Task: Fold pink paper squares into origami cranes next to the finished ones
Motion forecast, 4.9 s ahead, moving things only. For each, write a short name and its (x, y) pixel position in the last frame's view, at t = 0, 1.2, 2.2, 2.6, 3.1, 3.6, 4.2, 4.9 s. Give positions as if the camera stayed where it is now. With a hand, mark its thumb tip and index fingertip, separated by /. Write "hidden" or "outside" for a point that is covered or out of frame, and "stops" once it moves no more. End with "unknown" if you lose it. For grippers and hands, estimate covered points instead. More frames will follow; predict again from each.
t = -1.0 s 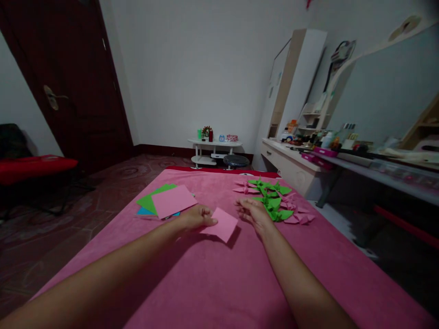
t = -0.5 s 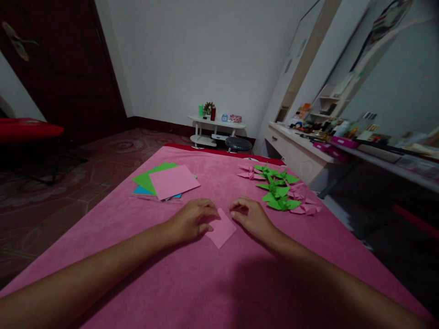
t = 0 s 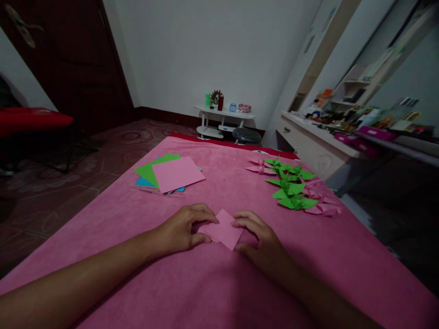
partly folded pink origami paper: (224, 229) (226, 228) (231, 236) (231, 236) (231, 236) (228, 240) (230, 238) (224, 235)
left hand: (213, 242)/(220, 224) (211, 229)/(221, 226) (216, 250)/(221, 248) (216, 249)/(220, 248) (216, 250)/(226, 242) (218, 253)/(235, 220) (216, 250)/(228, 212) (210, 243)/(221, 242)
right hand: (239, 243)/(232, 227) (247, 230)/(242, 232) (246, 230)/(245, 225) (247, 231)/(247, 230) (245, 228)/(247, 222) (241, 231)/(238, 230) (255, 239)/(245, 224) (237, 255)/(231, 261)

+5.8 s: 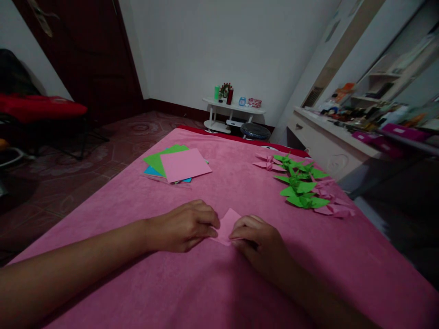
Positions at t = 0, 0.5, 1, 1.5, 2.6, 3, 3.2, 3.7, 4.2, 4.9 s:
left hand: (209, 236)/(221, 241) (200, 235)/(219, 240) (202, 235)/(215, 242) (204, 234)/(218, 239) (217, 246)/(212, 245) (227, 236)/(226, 235) (224, 236)/(227, 238) (230, 240)/(228, 244) (230, 229)/(230, 213) (231, 236)/(233, 225)
right hand: (237, 241)/(234, 246) (234, 232)/(237, 242) (237, 230)/(239, 239) (236, 230)/(241, 239) (235, 230)/(237, 236) (244, 239)/(246, 242) (249, 244)/(246, 245) (252, 245)/(248, 249) (247, 244)/(250, 256) (250, 239)/(246, 245)

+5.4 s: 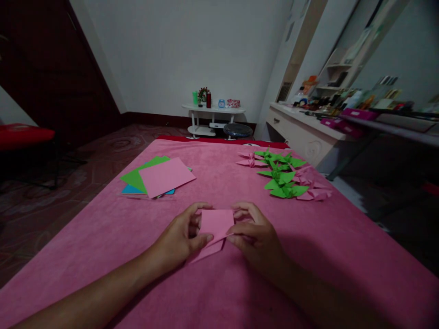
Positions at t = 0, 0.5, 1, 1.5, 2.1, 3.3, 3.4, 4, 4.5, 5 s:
partly folded pink origami paper: (215, 228) (221, 226) (222, 227) (223, 230) (222, 228) (224, 181) (225, 181) (223, 180) (223, 183) (221, 179)
left hand: (214, 238)/(213, 210) (222, 237)/(215, 207) (225, 240)/(217, 209) (226, 245)/(220, 212) (232, 244)/(225, 218) (229, 188)/(226, 191) (230, 189)/(226, 192) (229, 186)/(228, 190) (223, 194)/(221, 188) (208, 166)/(198, 155)
right hand: (233, 235)/(228, 238) (232, 226)/(237, 226) (232, 224)/(239, 223) (233, 226)/(239, 226) (233, 225)/(242, 221) (232, 180)/(241, 173) (238, 175)/(244, 174) (227, 182)/(230, 189) (230, 180)/(233, 185) (223, 187)/(225, 185)

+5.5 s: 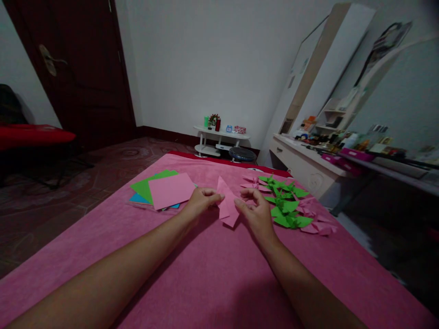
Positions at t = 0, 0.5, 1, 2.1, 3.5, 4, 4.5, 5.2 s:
partly folded pink origami paper: (228, 203) (230, 206) (227, 208) (226, 205) (226, 208) (227, 211) stops
right hand: (237, 200)/(241, 195) (236, 204)/(235, 199) (235, 205)/(229, 200) (240, 209)/(232, 206) (232, 210)/(238, 214) (232, 213)/(239, 217) (231, 212)/(238, 216) (232, 208)/(233, 207)

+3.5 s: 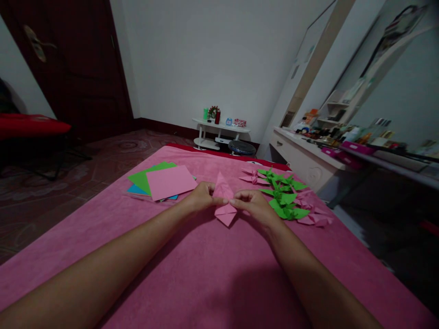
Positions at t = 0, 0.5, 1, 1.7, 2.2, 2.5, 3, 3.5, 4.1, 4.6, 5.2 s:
partly folded pink origami paper: (224, 199) (225, 202) (225, 202) (225, 203) (227, 206) (230, 199) (231, 199) (232, 191) (229, 193) (224, 198) (223, 205)
right hand: (230, 201)/(235, 206) (230, 204)/(237, 208) (229, 204)/(236, 207) (230, 199)/(231, 198) (233, 202)/(233, 200) (238, 204)/(244, 206) (233, 203)/(243, 208) (232, 195)/(235, 200) (229, 197)/(227, 198) (225, 201)/(225, 204) (222, 206)/(228, 214)

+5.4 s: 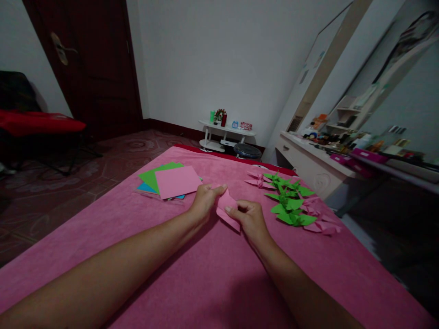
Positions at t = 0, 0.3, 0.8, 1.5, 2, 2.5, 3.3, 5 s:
partly folded pink origami paper: (228, 207) (229, 202) (237, 194) (242, 196) (242, 202) (237, 197) (230, 200) (232, 195)
left hand: (229, 187)/(222, 194) (225, 178)/(221, 195) (232, 186)/(228, 195) (241, 206)/(230, 210) (242, 214)/(232, 217) (239, 201)/(228, 200) (236, 198)/(229, 201) (233, 207)/(230, 204)
right hand: (227, 209)/(233, 217) (230, 205)/(232, 212) (236, 199)/(234, 202) (237, 200)/(237, 201) (244, 196)/(244, 202) (237, 199)/(237, 198) (228, 210)/(229, 209) (241, 199)/(234, 205)

